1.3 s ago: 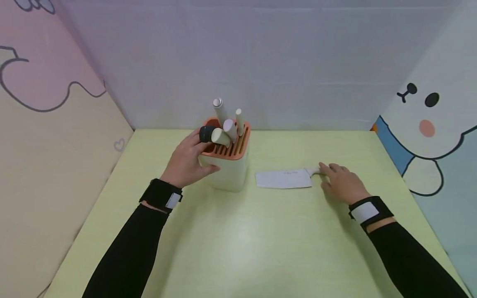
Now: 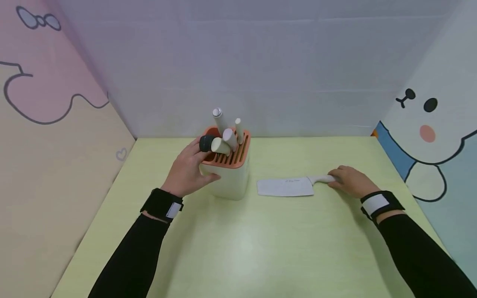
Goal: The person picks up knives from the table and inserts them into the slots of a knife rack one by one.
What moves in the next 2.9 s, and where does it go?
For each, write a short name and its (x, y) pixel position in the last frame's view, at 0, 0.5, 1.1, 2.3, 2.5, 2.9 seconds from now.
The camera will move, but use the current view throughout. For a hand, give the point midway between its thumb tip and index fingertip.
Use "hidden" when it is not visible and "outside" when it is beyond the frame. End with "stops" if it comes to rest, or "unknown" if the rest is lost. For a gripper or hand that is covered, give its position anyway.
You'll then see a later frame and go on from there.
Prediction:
white-handled cleaver: (300, 185) (300, 183) (301, 179) (298, 178) (296, 177) (303, 169)
right hand: (328, 181) (334, 172) (340, 161) (329, 161) (327, 158) (331, 146)

